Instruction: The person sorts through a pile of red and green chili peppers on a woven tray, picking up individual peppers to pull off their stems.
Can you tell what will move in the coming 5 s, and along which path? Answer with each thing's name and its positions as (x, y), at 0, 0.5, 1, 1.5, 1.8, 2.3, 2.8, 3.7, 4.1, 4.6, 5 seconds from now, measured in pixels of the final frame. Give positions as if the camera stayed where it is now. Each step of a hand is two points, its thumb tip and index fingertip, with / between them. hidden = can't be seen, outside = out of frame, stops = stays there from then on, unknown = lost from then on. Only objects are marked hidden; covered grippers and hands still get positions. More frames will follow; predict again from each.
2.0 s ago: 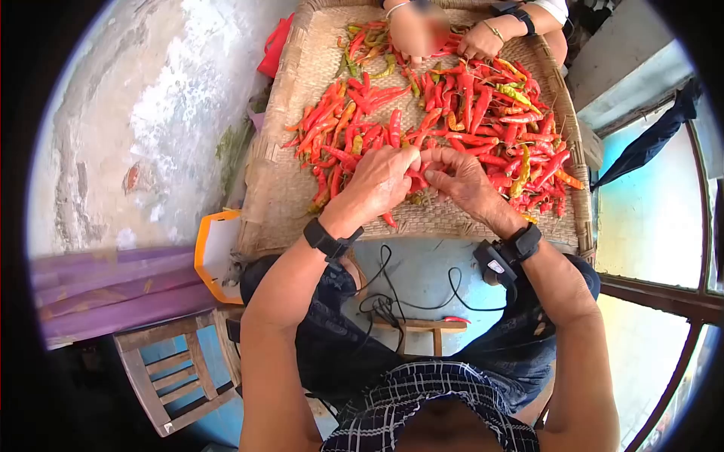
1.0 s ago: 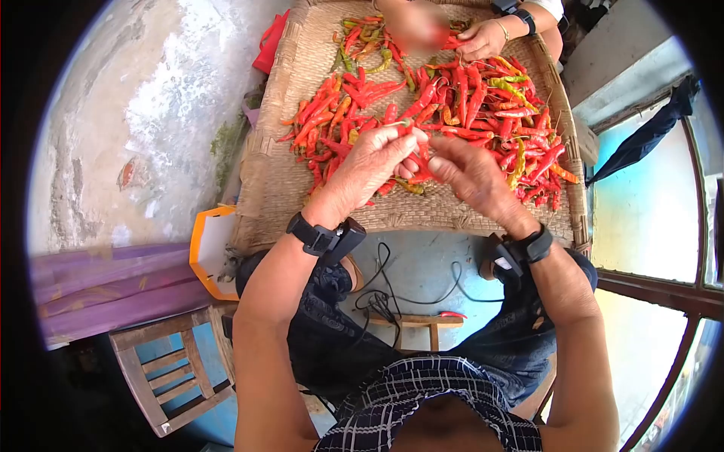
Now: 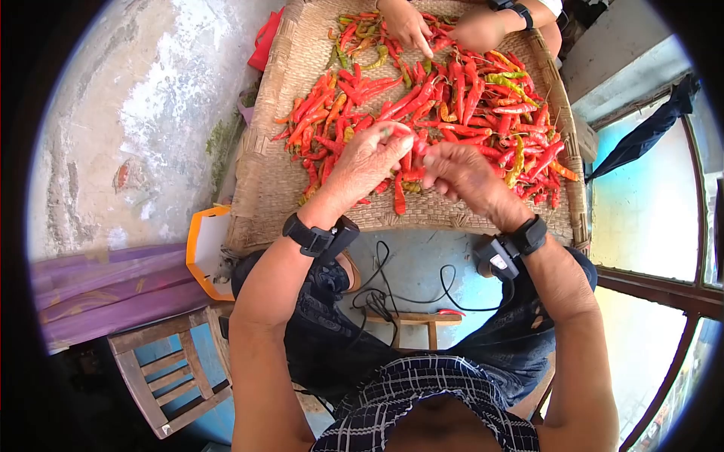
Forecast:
red chili pepper: (399, 198) (399, 198) (399, 198) (399, 198) (399, 198) (399, 198) (399, 198) (399, 198) (399, 198) (399, 198) (402, 217)
long green chili pepper: (412, 186) (403, 189) (383, 150) (434, 126) (476, 102) stops
curved yellow-green chili pepper: hidden hidden hidden hidden hidden hidden hidden hidden (408, 147) (388, 133) (393, 121)
tapered red chili pepper: hidden hidden hidden hidden hidden hidden hidden (417, 134) (419, 136) (394, 123) (384, 113)
orange-red chili pepper: hidden hidden hidden hidden hidden (414, 136) (408, 132) (436, 127) (437, 131) (499, 87) hidden
red chili pepper: (412, 138) (419, 173) (459, 110) hidden hidden hidden hidden hidden hidden hidden hidden
left hand: (411, 142)/(414, 136) (399, 162)/(398, 150) (376, 121)/(378, 113) (399, 131)/(401, 121) (409, 172)/(409, 150) (418, 161)/(410, 152) (423, 153)/(416, 119) (431, 161)/(424, 122) (433, 167)/(423, 126) (413, 139)/(408, 118) (406, 131)/(398, 113)
right hand: (426, 157)/(422, 168) (426, 174)/(421, 165) (449, 128)/(456, 135) (441, 140)/(441, 154) (449, 139)/(442, 141) (431, 149)/(426, 145) (426, 147)/(418, 135) (431, 140)/(434, 148) (428, 149)/(431, 151) (518, 96)/(505, 99) (425, 208)/(422, 203)

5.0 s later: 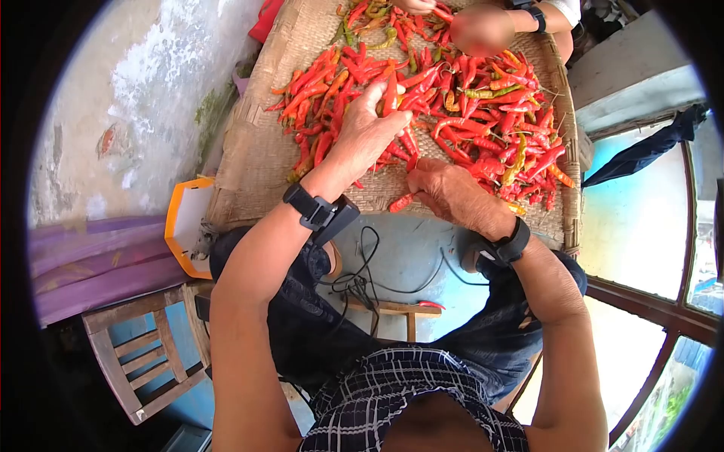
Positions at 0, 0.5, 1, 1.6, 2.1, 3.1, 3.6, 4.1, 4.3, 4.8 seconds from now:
red chili pepper: (404, 201) (544, 113) hidden hidden hidden hidden hidden hidden hidden hidden
curved yellow-green chili pepper: (398, 102) (401, 99) (393, 98) (423, 122) (405, 110) (439, 132) (513, 106) stops
tapered red chili pepper: (390, 93) (390, 94) (375, 91) (406, 125) (379, 106) (406, 123) (397, 135) (453, 116) hidden hidden
red chili pepper: hidden hidden (451, 138) (433, 124) (533, 88) hidden hidden hidden hidden hidden
left hand: (411, 113)/(405, 94) (411, 111)/(408, 92) (395, 103)/(397, 89) (431, 139)/(435, 109) (405, 111)/(403, 106) (424, 128)/(427, 126) (407, 111)/(419, 121) (424, 118)/(435, 127) (405, 122)/(400, 95) (430, 111)/(418, 87)
right hand: (420, 195)/(418, 190) (539, 99)/(547, 93) (458, 157)/(463, 156) (422, 153)/(422, 151) (528, 98)/(515, 101) (464, 136)/(470, 101) (533, 102)/(542, 91) (440, 146)/(441, 155) (524, 95)/(510, 100) (527, 97)/(512, 99)

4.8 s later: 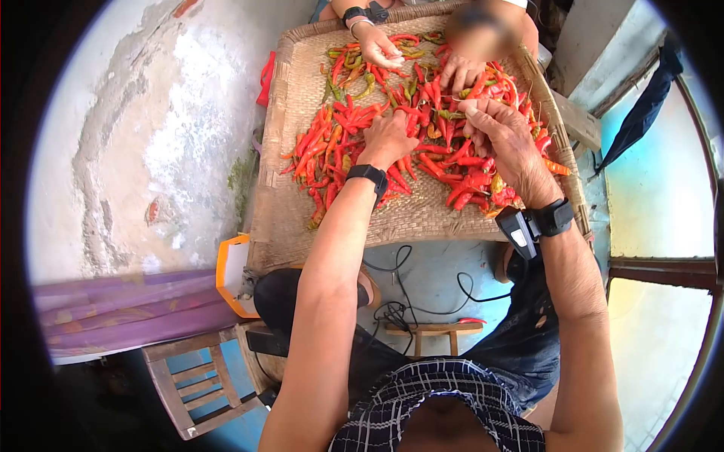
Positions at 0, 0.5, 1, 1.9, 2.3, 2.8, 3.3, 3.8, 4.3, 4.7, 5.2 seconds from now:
orange chili pepper: hidden hidden hidden hidden hidden hidden hidden (417, 151) (441, 123) (454, 109) hidden
red chili pepper: hidden hidden hidden hidden hidden hidden hidden hidden hidden (403, 175) (420, 182)
left hand: (415, 142)/(400, 123) (366, 192)/(383, 186) (364, 157)/(363, 149) (376, 182)/(379, 171) (389, 200)/(395, 192) (380, 202)/(389, 196) (382, 203)/(392, 194) (404, 213)/(399, 170) (391, 174)/(385, 169) (390, 165)/(385, 165) (402, 209)/(412, 187)
right hand: (471, 107)/(461, 113) (442, 148)/(442, 149) (421, 178)/(412, 144) (443, 150)/(444, 155) (431, 186)/(431, 172) (476, 121)/(476, 103) (449, 185)/(441, 179) (420, 174)/(430, 166) (438, 133)/(437, 133) (405, 188)/(408, 178) (446, 184)/(438, 175)

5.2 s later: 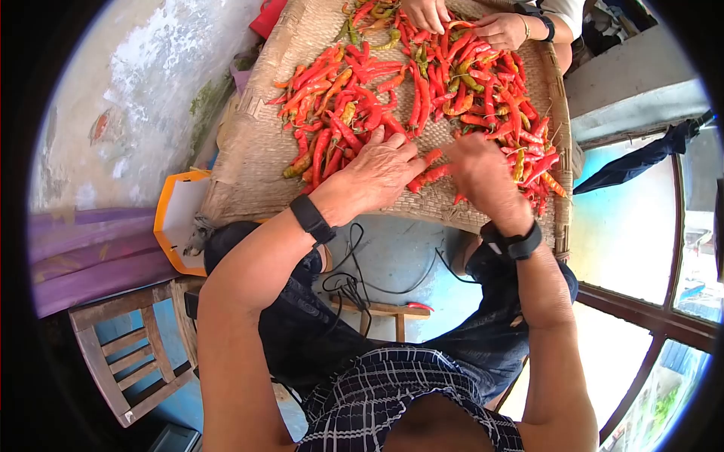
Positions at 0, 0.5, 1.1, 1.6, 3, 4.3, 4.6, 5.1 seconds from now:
red chili pepper: (432, 157) (460, 132) hidden hidden hidden hidden hidden hidden
left hand: (403, 180)/(421, 160) (382, 163)/(394, 160) (389, 168)/(397, 166) (389, 166)/(403, 159) (435, 157)/(435, 168) (407, 177)/(409, 167) (397, 175)/(394, 170) (390, 148)/(413, 133)
right hand: (461, 168)/(455, 157) (473, 134)/(472, 133) (421, 124)/(405, 107) (469, 135)/(472, 126) (447, 136)/(442, 146) (445, 155)/(446, 126) (437, 171)/(432, 150) (538, 125)/(545, 112)

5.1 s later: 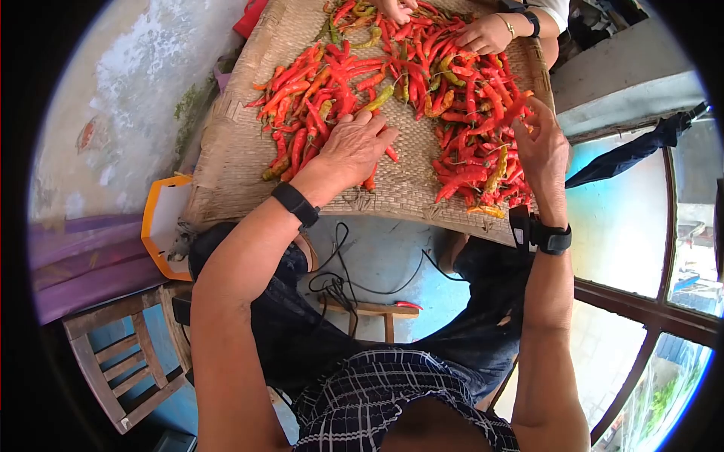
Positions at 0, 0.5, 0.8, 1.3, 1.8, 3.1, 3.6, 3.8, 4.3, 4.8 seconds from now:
plump red chili pepper: hidden hidden hidden (372, 111) (351, 87) (391, 102) (500, 88) hidden hidden hidden
orange-red chili pepper: hidden hidden hidden (391, 125) (389, 104) hidden hidden hidden hidden hidden
red chili pepper: (389, 151) (389, 151) (409, 153) hidden hidden hidden hidden hidden hidden hidden
left hand: (370, 147)/(392, 131) (365, 146)/(374, 139) (400, 157)/(401, 148) (383, 126)/(386, 119) (373, 95)/(369, 91) (402, 129)/(397, 124) (381, 161)/(389, 134) (368, 187)/(386, 164) (376, 174)/(376, 169) (410, 140)/(414, 142)
right hand: (521, 119)/(528, 105) (430, 168)/(427, 150) (415, 161)/(416, 143) (501, 107)/(490, 106) (404, 141)/(401, 136) (493, 109)/(506, 96) (509, 95)/(489, 98) (428, 129)/(426, 122) (449, 120)/(442, 97) (405, 158)/(415, 123)

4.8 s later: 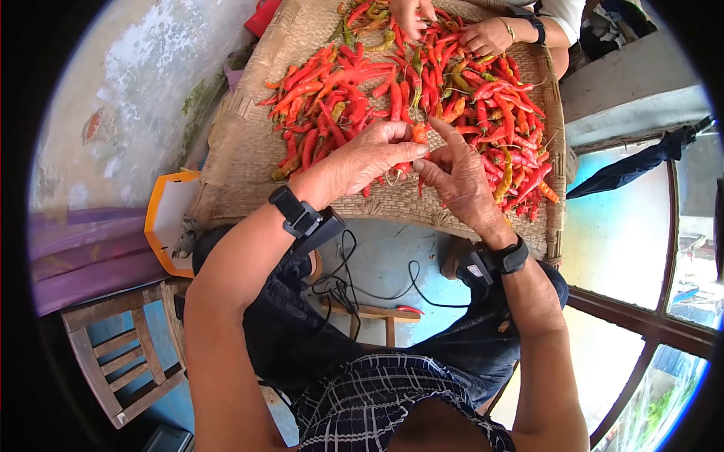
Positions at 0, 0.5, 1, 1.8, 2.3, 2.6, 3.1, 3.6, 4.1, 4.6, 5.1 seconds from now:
curved red chili pepper: hidden hidden hidden (398, 206) (398, 206) (398, 206) (398, 206) (398, 206) (403, 237) (422, 235) (517, 335)
plump red chili pepper: hidden hidden hidden hidden (394, 119) (403, 133) (525, 114) hidden hidden hidden hidden
left hand: (425, 147)/(427, 149) (411, 141)/(426, 124) (400, 130)/(397, 104) (357, 138)/(351, 112) (409, 136)/(407, 115) (393, 135)/(405, 107) (385, 125)/(390, 117) (373, 279)/(375, 271) (362, 257)/(363, 246) (383, 246)/(379, 250) (414, 292)/(418, 285)
right hand: (418, 165)/(429, 129) (467, 127)/(462, 129) (528, 110)/(505, 112) (450, 136)/(437, 134) (404, 164)/(404, 149) (419, 159)/(428, 158) (508, 123)/(495, 121) (465, 177)/(453, 163) (471, 194)/(465, 175) (456, 185)/(455, 174) (478, 190)/(472, 173)

